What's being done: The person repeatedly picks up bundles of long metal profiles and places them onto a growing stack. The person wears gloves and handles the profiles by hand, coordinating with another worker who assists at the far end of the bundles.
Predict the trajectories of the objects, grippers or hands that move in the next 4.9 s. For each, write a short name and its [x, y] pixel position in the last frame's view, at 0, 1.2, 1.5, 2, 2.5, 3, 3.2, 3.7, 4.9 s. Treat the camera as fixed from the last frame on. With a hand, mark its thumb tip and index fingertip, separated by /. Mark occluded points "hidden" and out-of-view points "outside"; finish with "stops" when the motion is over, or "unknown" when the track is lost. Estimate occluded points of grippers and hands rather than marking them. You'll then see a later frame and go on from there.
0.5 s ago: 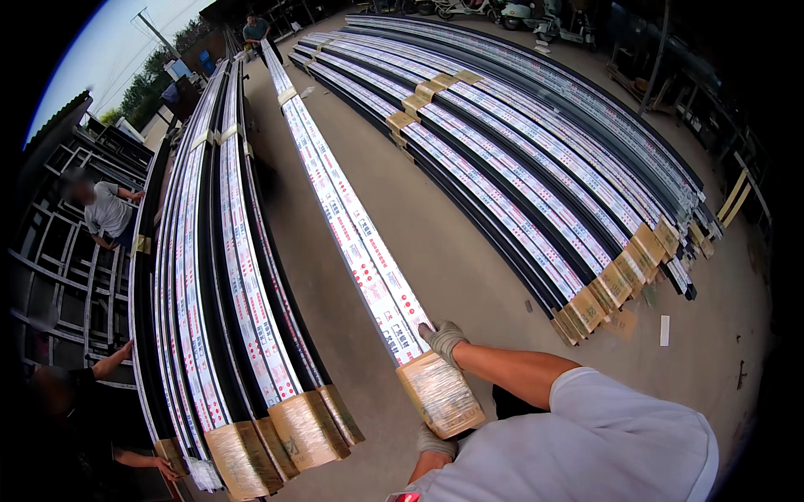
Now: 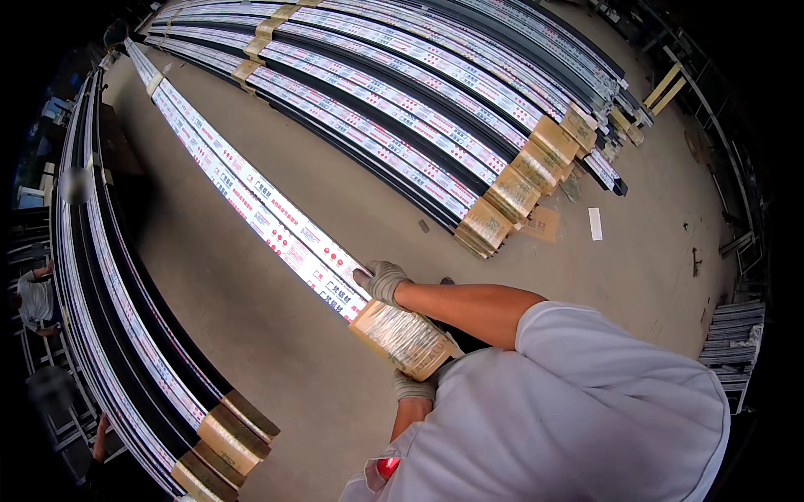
long white-labeled metal profile bundle with brown wrapped ends: [266, 211] [400, 128] [394, 123] [432, 148] [454, 141] [422, 193] [414, 203] [393, 173] [336, 120]
left hand: [398, 362]/[406, 348] [493, 204]/[488, 217] [488, 193]/[489, 203] [505, 214]/[513, 223] [508, 210]/[517, 216] [479, 255]/[487, 254] [470, 262]/[479, 260] [477, 236]/[478, 248] [421, 251]/[425, 257]
right hand: [355, 272]/[362, 271] [510, 171]/[512, 154] [509, 172]/[511, 162] [501, 160]/[508, 158] [501, 150]/[508, 152] [475, 193]/[475, 202] [467, 207]/[470, 217] [519, 188]/[513, 175] [487, 251]/[489, 256]

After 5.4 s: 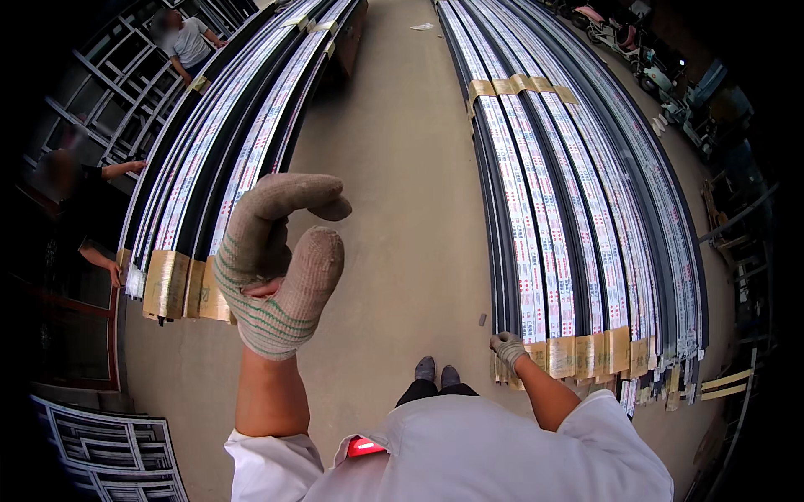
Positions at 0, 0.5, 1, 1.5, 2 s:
left hand: [336, 237]/[321, 186] outside/[119, 480] [85, 419]/[69, 389] [75, 337]/[68, 311] [58, 301]/[53, 281]
right hand: [492, 337]/[493, 340] [474, 351]/[475, 355] [378, 323]/[384, 327] [304, 287]/[312, 290] [221, 284]/[228, 289]

